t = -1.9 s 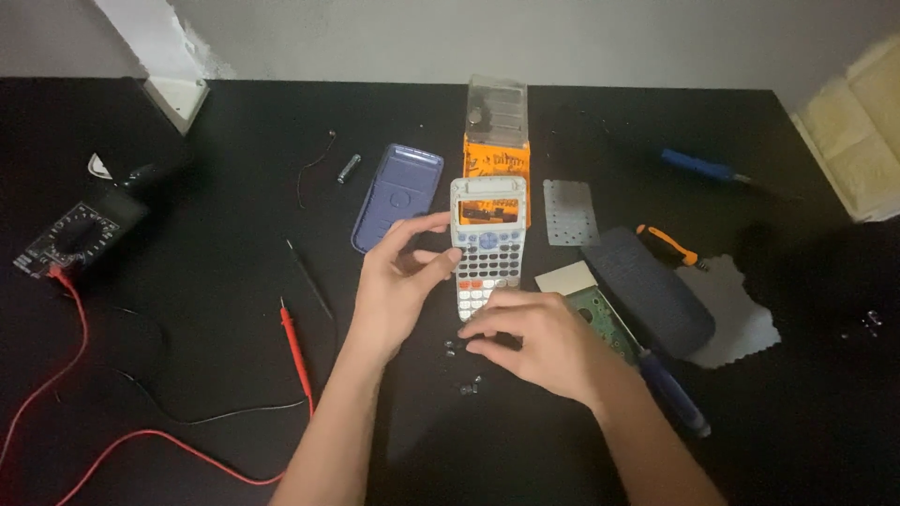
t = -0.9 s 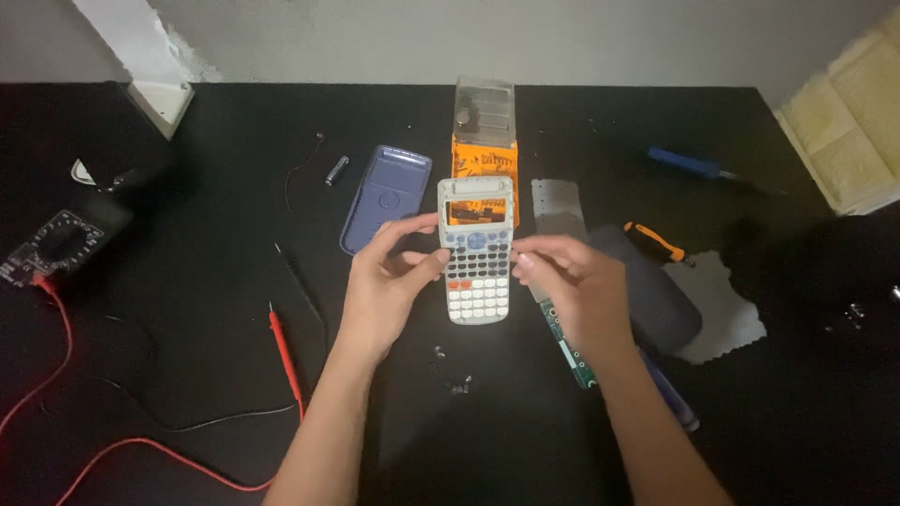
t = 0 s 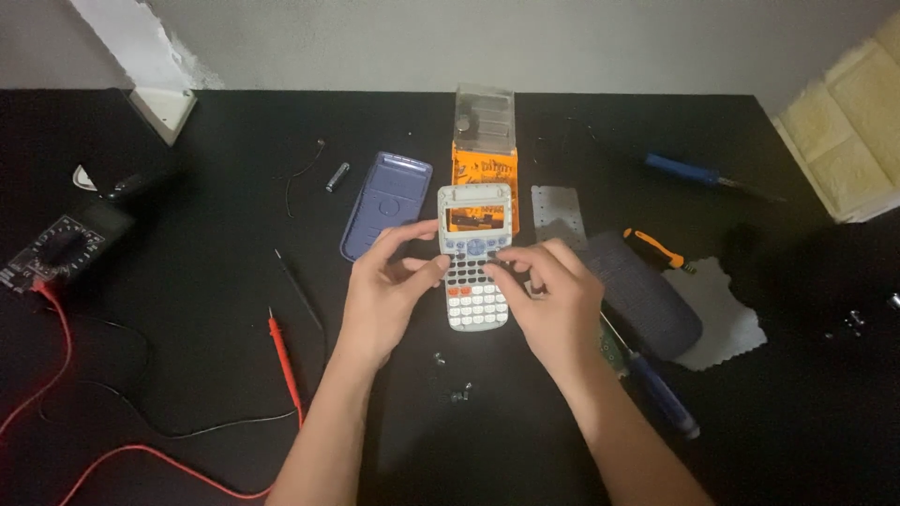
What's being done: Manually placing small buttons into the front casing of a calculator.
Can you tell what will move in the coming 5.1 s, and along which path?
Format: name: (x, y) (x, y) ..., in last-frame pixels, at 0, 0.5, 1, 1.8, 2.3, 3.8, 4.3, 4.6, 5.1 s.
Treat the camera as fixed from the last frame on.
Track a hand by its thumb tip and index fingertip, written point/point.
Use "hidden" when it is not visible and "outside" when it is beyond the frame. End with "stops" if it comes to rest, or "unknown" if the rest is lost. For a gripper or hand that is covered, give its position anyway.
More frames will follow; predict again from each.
white calculator front casing: (475, 256) (476, 258) (465, 259) (430, 263) (454, 260) (463, 261) (464, 261) (461, 257) (460, 254)
left hand: (457, 265)/(449, 222) (456, 266)/(448, 225) (440, 266)/(433, 225) (403, 264)/(396, 221) (428, 266)/(421, 224) (439, 268)/(434, 226) (442, 269)/(434, 228) (437, 263)/(427, 221) (434, 263)/(425, 221)
right hand: (496, 267)/(501, 253) (501, 267)/(510, 256) (500, 271)/(496, 257) (452, 296)/(447, 292) (498, 264)/(495, 252) (486, 271)/(507, 258) (494, 269)/(515, 259) (459, 349)/(445, 348) (445, 363)/(432, 352)

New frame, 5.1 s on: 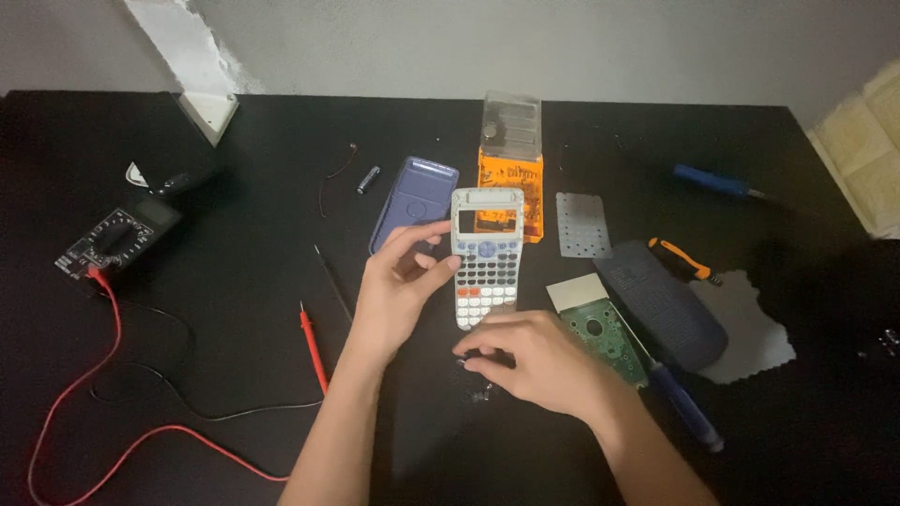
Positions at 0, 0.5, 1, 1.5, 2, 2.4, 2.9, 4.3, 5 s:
small black calculator button: (460, 356) (468, 354) (495, 298) (512, 269) (489, 284) (491, 282) hidden hidden hidden
small black calculator button: (461, 361) (461, 361) (461, 361) (461, 361) (461, 361) (461, 361) (458, 362) (499, 278) (487, 277)
right hand: (469, 363)/(456, 352) (482, 361)/(466, 353) (498, 311)/(497, 294) (521, 281)/(517, 264) (496, 286)/(492, 281) (494, 288)/(493, 280) (466, 368)/(454, 354) (511, 284)/(502, 272) (496, 280)/(491, 270)

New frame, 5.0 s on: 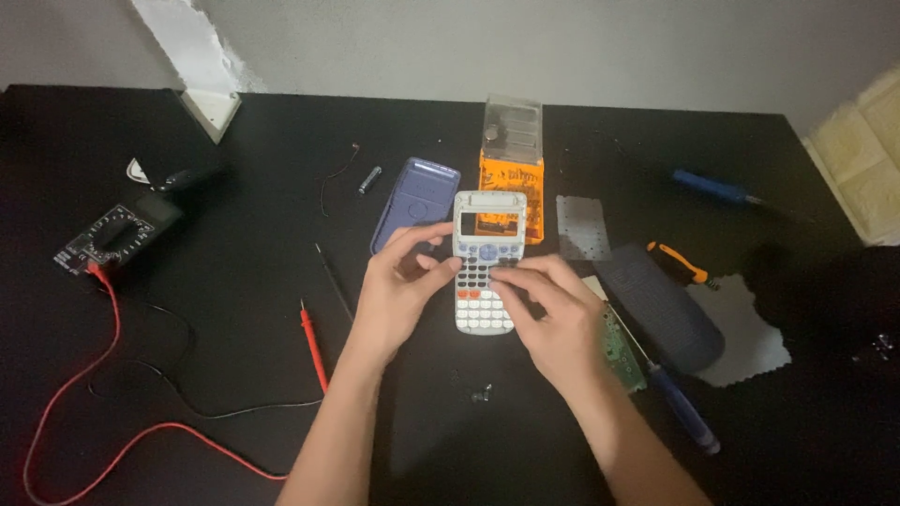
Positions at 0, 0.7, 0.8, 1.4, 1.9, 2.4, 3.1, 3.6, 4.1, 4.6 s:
right hand: (499, 280)/(494, 271) (497, 287)/(497, 273) (504, 284)/(505, 269) (467, 316)/(456, 313) (442, 325)/(439, 322) (501, 279)/(499, 276) (512, 271)/(509, 265) (499, 285)/(529, 247) (499, 282)/(522, 251) (469, 369)/(458, 365)

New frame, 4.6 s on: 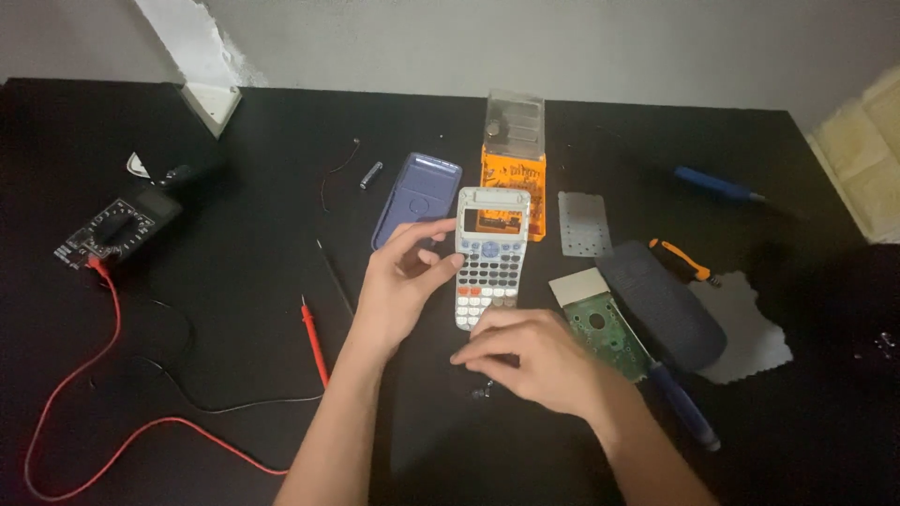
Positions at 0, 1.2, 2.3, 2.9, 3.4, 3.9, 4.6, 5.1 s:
right hand: (469, 365)/(458, 361) (502, 319)/(504, 303) (502, 274)/(496, 263) (504, 276)/(495, 262) (507, 273)/(515, 265) (507, 273)/(515, 267) (462, 383)/(435, 381) (484, 309)/(479, 297)

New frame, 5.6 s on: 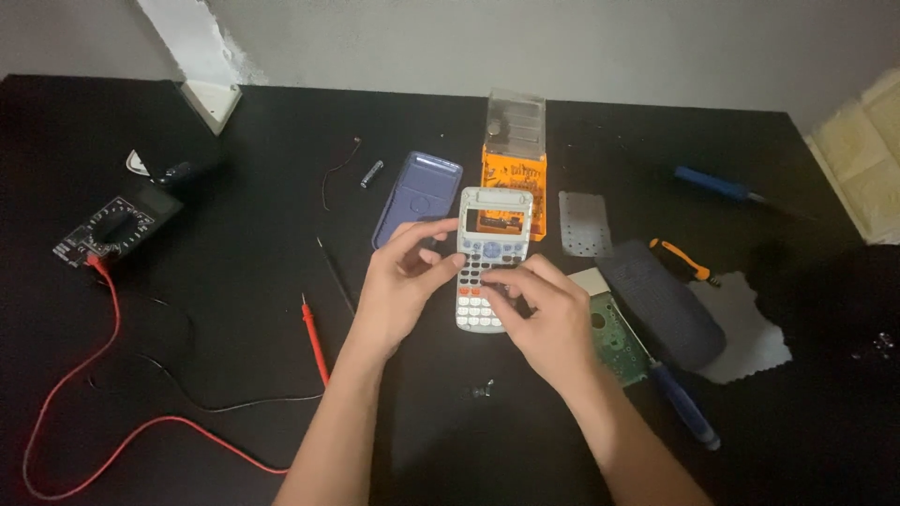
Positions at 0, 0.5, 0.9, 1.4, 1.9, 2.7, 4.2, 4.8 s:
small black calculator button: (491, 382) (491, 382) (491, 382) (491, 382) (491, 382) (491, 381) (493, 342) (488, 282)
right hand: (489, 289)/(484, 277) (494, 288)/(492, 276) (496, 285)/(492, 275) (488, 285)/(488, 277) (493, 282)/(491, 275) (503, 387)/(493, 378) (499, 350)/(491, 342) (497, 285)/(493, 275)

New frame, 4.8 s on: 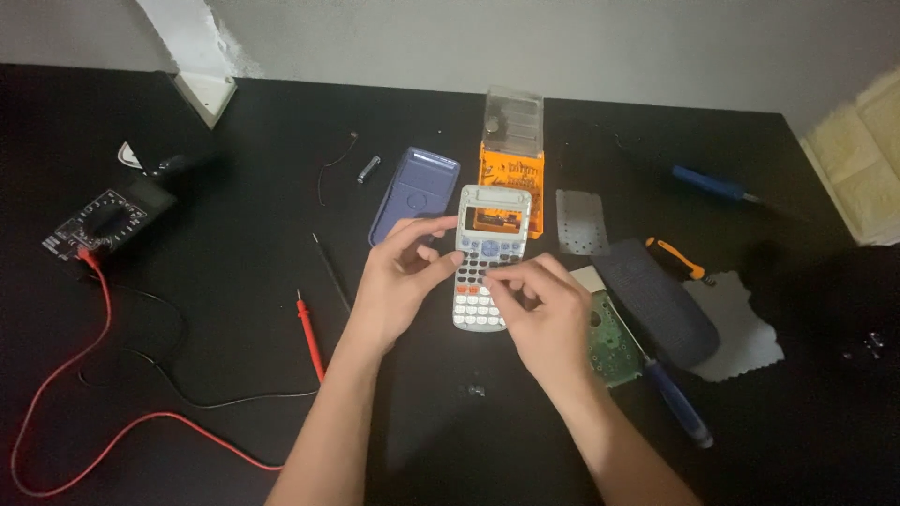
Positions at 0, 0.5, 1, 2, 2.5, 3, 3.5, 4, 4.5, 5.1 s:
right hand: (495, 282)/(491, 272) (491, 287)/(486, 280) (476, 328)/(483, 278) (521, 277)/(543, 258) (490, 280)/(493, 276) (495, 278)/(491, 277) (524, 281)/(532, 276) (555, 263)/(540, 245) (519, 273)/(519, 255) (491, 272)/(493, 270)

